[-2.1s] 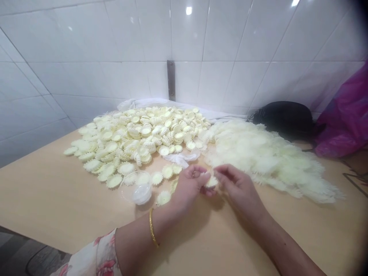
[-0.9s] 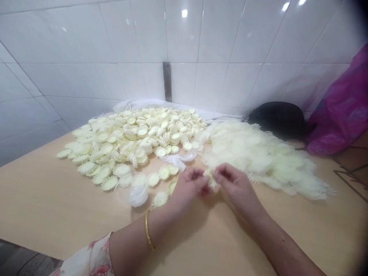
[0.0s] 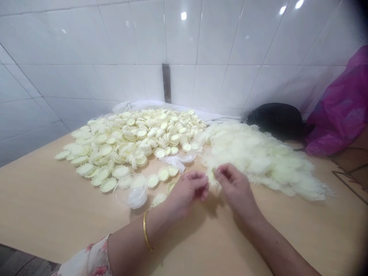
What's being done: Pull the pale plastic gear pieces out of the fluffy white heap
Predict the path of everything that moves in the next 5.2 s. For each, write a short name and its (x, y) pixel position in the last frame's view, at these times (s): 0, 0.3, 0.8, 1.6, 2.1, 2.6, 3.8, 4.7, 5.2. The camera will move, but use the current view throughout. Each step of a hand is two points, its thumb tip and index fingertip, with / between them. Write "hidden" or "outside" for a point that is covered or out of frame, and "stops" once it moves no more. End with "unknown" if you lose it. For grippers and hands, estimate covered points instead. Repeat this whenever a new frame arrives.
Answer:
left hand: (211, 179)/(206, 182) (210, 180)/(206, 184) (212, 179)/(207, 185) (213, 175)/(209, 186) (213, 183)/(210, 191) (212, 180)/(207, 186) (212, 178)/(208, 188) (208, 175)/(208, 181) (210, 180)/(208, 182)
right hand: (213, 171)/(216, 179) (212, 170)/(216, 179) (209, 174)/(214, 182) (215, 167)/(213, 182) (214, 168)/(214, 189) (211, 174)/(210, 179) (216, 167)/(214, 190) (211, 176)/(205, 181) (210, 177)/(206, 186)

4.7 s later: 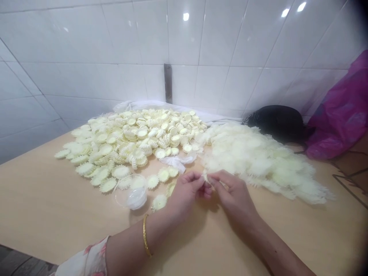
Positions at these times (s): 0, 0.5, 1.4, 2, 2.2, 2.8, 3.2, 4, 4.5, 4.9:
left hand: (209, 177)/(208, 182) (211, 182)/(208, 184) (208, 175)/(207, 174) (209, 179)/(204, 180) (210, 181)/(207, 182) (210, 177)/(201, 187) (211, 175)/(202, 185) (209, 190)/(205, 188) (211, 177)/(211, 179) (210, 178)/(206, 186)
right hand: (211, 178)/(205, 182) (211, 179)/(207, 188) (214, 174)/(215, 184) (213, 175)/(212, 179) (213, 178)/(210, 181) (212, 173)/(208, 182) (211, 180)/(211, 181) (210, 183)/(209, 182) (212, 175)/(213, 185) (215, 173)/(215, 185)

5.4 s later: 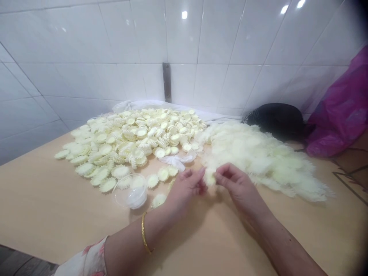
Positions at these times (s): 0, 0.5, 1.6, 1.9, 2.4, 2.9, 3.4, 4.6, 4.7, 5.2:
pale yellow gear-shaped piece: (210, 177) (208, 178) (211, 181) (211, 182) (213, 188) (215, 189) (210, 187) (210, 185) (210, 183) (209, 182)
left hand: (204, 169)/(202, 181) (210, 176)/(206, 179) (212, 182)/(205, 186) (213, 185)/(205, 186) (211, 185)/(209, 191) (215, 185)/(208, 191) (209, 186)/(206, 183) (212, 184)/(209, 183) (212, 182)/(208, 187) (212, 180)/(213, 185)
right hand: (215, 173)/(219, 179) (212, 178)/(207, 180) (212, 174)/(218, 183) (215, 174)/(218, 183) (214, 175)/(216, 184) (217, 170)/(221, 180) (226, 164)/(231, 173) (229, 166)/(222, 162) (228, 166)/(222, 167) (211, 174)/(210, 185)

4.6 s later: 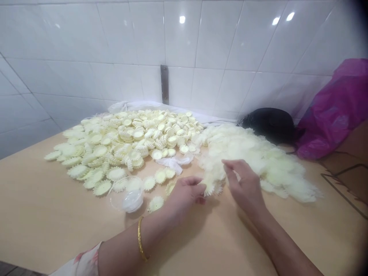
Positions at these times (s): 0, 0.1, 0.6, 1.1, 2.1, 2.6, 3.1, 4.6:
pale yellow gear-shaped piece: (208, 187) (207, 185) (207, 184) (216, 176) (210, 187) (209, 185) (206, 187) (211, 189)
left hand: (210, 186)/(207, 185) (209, 184)/(206, 189) (210, 182)/(210, 187) (197, 169)/(205, 176) (210, 181)/(206, 189) (210, 182)/(204, 190) (206, 176)/(207, 190) (215, 189)/(205, 192)
right hand: (226, 168)/(220, 164) (225, 168)/(219, 169) (209, 176)/(207, 187) (219, 167)/(230, 184) (210, 175)/(214, 184) (215, 170)/(213, 185) (207, 185)/(203, 185) (209, 180)/(216, 190)

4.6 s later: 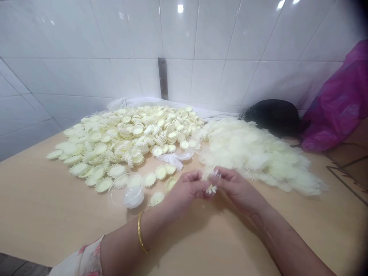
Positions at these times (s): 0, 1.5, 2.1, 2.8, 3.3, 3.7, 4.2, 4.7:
pale yellow gear-shaped piece: (211, 185) (210, 182) (204, 179) (210, 182) (209, 180) (209, 178) (212, 185) (207, 184)
left hand: (215, 184)/(205, 187) (211, 176)/(207, 187) (209, 175)/(199, 184) (210, 174)/(208, 181) (211, 180)/(204, 183) (213, 183)/(200, 186) (214, 182)/(201, 186) (213, 180)/(201, 186)
right hand: (209, 176)/(217, 185) (227, 162)/(224, 169) (215, 171)/(212, 172) (211, 175)/(216, 183) (213, 174)/(217, 182) (205, 186)/(213, 188) (215, 170)/(221, 182) (233, 157)/(241, 170)

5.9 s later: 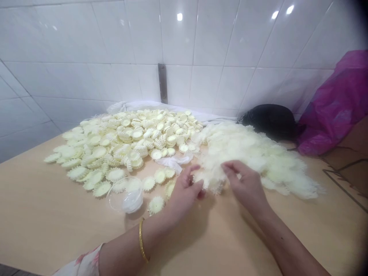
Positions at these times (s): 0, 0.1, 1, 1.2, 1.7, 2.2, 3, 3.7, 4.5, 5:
pale yellow gear-shaped piece: (201, 181) (200, 181) (203, 183) (201, 186) (200, 192) (208, 185) (203, 189) (200, 192) (202, 195) (201, 192)
left hand: (207, 180)/(202, 169) (208, 181)/(198, 166) (209, 178)/(199, 186) (207, 177)/(197, 189) (203, 171)/(203, 194) (211, 181)/(206, 189) (209, 181)/(205, 181) (209, 181)/(203, 188) (207, 189)/(203, 185) (203, 193)/(204, 182)
right hand: (223, 166)/(221, 170) (229, 164)/(225, 163) (213, 173)/(210, 180) (207, 182)/(205, 183) (203, 187)/(205, 197) (217, 170)/(221, 180) (213, 174)/(215, 184) (226, 165)/(227, 171) (207, 176)/(203, 163) (203, 169)/(205, 156)

